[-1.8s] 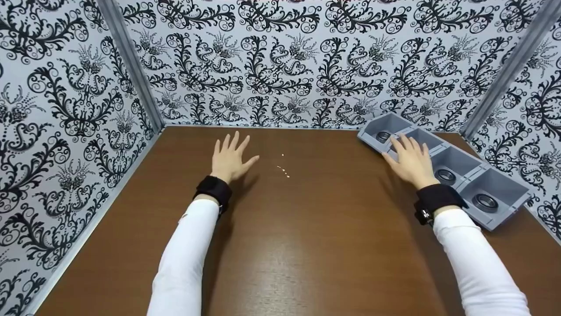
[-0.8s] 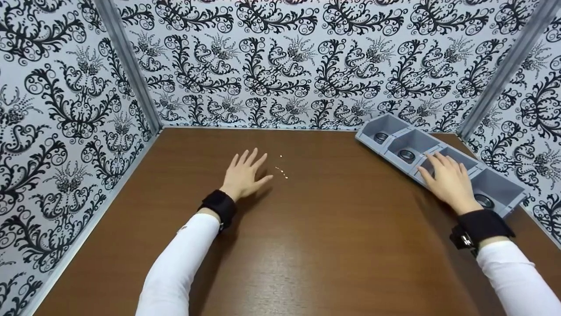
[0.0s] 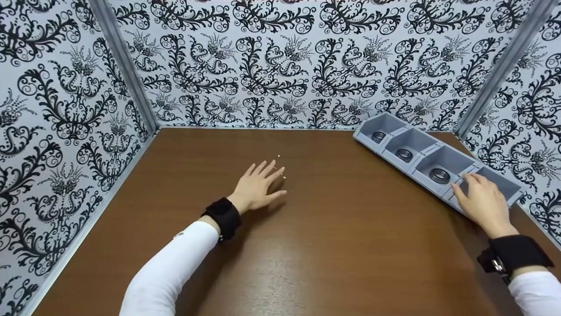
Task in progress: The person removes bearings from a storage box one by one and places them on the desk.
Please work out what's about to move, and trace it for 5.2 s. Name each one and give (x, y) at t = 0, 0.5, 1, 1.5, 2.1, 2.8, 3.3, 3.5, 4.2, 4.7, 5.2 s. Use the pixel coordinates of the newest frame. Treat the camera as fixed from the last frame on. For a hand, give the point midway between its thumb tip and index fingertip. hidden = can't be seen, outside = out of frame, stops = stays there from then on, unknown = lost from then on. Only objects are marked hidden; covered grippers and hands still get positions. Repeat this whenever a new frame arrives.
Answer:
left hand: (286, 183) (298, 192) (302, 198) (305, 204) (310, 211) unknown
right hand: (461, 181) (485, 192) (502, 199) (503, 215) (506, 208) (505, 213) stops

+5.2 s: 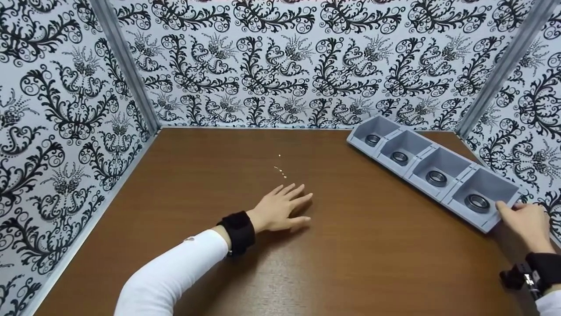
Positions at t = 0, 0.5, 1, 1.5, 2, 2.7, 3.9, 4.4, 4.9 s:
gray four-compartment storage box: (423, 167) (420, 168) (416, 170) (409, 173) (406, 175) (400, 178) (390, 184) (383, 186) (378, 189)
black and silver ring bearing: (477, 204) (474, 204) (471, 205) (466, 206) (464, 208) (459, 210) (450, 212) (446, 214) (441, 214)
right hand: (507, 216) (501, 211) (503, 211) (496, 211) (493, 212) (490, 212) (483, 214) (476, 216) (473, 216)

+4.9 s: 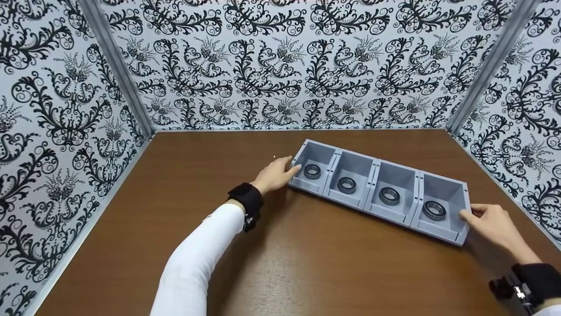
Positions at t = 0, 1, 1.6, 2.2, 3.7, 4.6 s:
gray four-compartment storage box: (372, 187) (367, 189) (367, 190) (366, 190) (349, 189) (336, 186)
black and silver ring bearing: (434, 210) (430, 211) (428, 211) (428, 211) (410, 203) (395, 196)
left hand: (297, 163) (297, 167) (295, 171) (294, 171) (274, 178) (259, 182)
right hand: (465, 211) (460, 212) (458, 212) (458, 211) (436, 203) (419, 195)

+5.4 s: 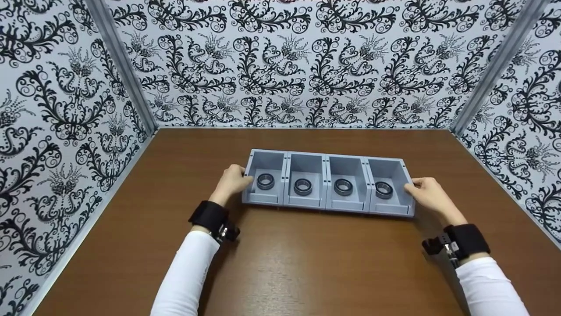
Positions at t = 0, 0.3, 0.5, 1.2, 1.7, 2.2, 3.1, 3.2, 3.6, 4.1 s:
gray four-compartment storage box: (325, 183) (321, 183) (318, 183) (309, 183) (305, 185) stops
black and silver ring bearing: (383, 190) (378, 188) (374, 188) (366, 188) (363, 189) stops
left hand: (249, 183) (245, 184) (241, 185) (232, 188) (228, 190) (226, 192) stops
right hand: (406, 189) (400, 188) (398, 188) (390, 186) (386, 187) stops

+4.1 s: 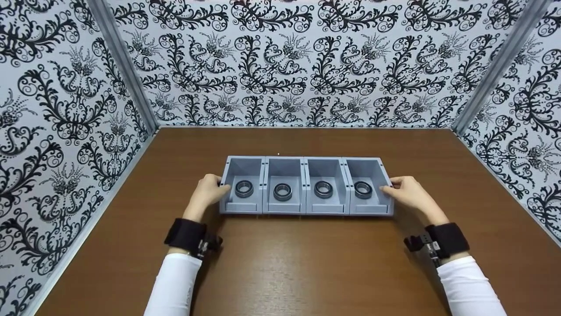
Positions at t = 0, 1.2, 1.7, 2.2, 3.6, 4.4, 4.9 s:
right hand: (384, 189) (387, 178) (376, 180) (369, 183) (360, 186) (358, 188) (357, 191)

